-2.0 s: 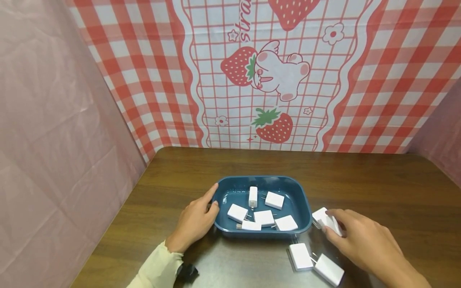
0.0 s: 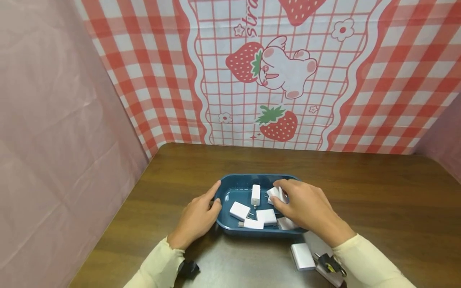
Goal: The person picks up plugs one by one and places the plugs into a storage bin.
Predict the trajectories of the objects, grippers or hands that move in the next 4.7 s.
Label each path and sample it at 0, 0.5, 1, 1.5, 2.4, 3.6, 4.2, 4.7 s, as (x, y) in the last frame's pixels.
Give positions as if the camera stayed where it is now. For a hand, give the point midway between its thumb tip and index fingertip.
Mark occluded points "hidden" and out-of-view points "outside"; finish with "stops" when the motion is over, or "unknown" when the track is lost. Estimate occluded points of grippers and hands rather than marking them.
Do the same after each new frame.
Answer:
white plug adapter: (276, 194) (257, 191) (243, 189) (233, 190) (235, 196) stops
right hand: (275, 192) (258, 191) (244, 188) (237, 188) (263, 185) (325, 190) (330, 209) (327, 212)

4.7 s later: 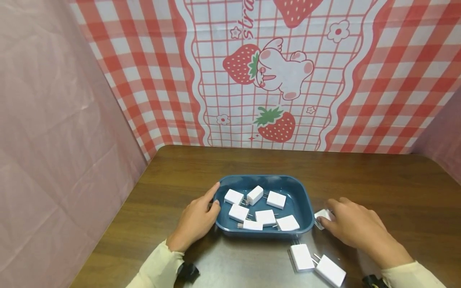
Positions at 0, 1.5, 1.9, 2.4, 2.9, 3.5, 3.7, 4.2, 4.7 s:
white plug adapter: (323, 218) (325, 215) (326, 210) (327, 200) (318, 194) (295, 194) (289, 194) (268, 204) (249, 211)
right hand: (325, 213) (323, 211) (326, 206) (326, 196) (319, 190) (297, 191) (290, 192) (269, 205) (247, 210)

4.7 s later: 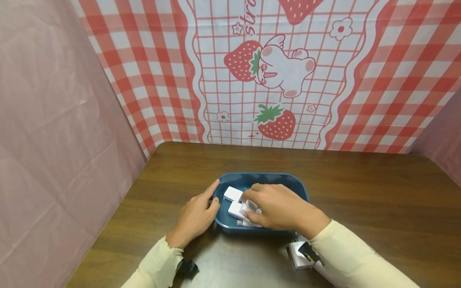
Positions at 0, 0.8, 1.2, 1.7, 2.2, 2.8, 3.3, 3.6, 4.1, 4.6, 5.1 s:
white plug adapter: (249, 209) (226, 215) stops
right hand: (247, 208) (244, 212) (258, 210) (280, 209) (296, 213) (307, 223) (320, 242) (320, 252) (319, 261) stops

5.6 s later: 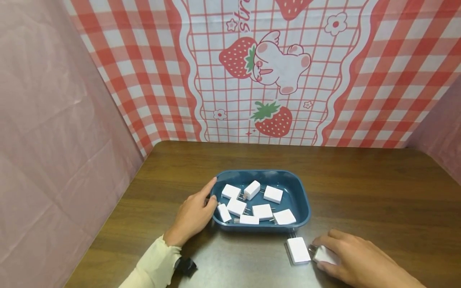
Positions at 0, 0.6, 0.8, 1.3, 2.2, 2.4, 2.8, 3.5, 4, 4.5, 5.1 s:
white plug adapter: (326, 257) (328, 253) (328, 251) (328, 244) (326, 224) (322, 217) (311, 203) (282, 189) (267, 191) (258, 199) (258, 199)
right hand: (318, 260) (322, 254) (324, 250) (324, 241) (325, 221) (322, 213) (313, 201) (284, 189) (267, 191) (264, 190) (275, 192)

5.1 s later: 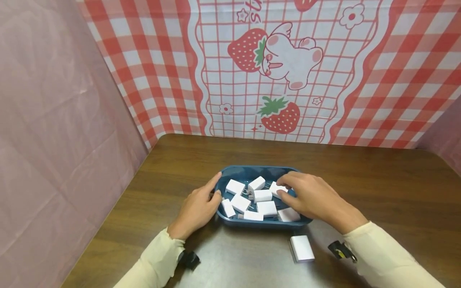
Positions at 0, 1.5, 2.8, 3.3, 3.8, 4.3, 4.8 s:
white plug adapter: (302, 248) (302, 248) (302, 248) (303, 249) (302, 249) (306, 250) (321, 254)
right hand: (281, 190) (317, 217) (300, 247) (300, 254) (300, 254) (304, 256) (317, 257)

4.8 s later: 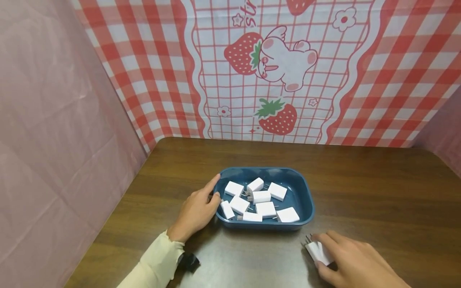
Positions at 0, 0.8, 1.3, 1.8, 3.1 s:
white plug adapter: (319, 253) (331, 237) (327, 219) (317, 202) (278, 182)
right hand: (316, 256) (328, 235) (326, 217) (316, 201) (277, 182)

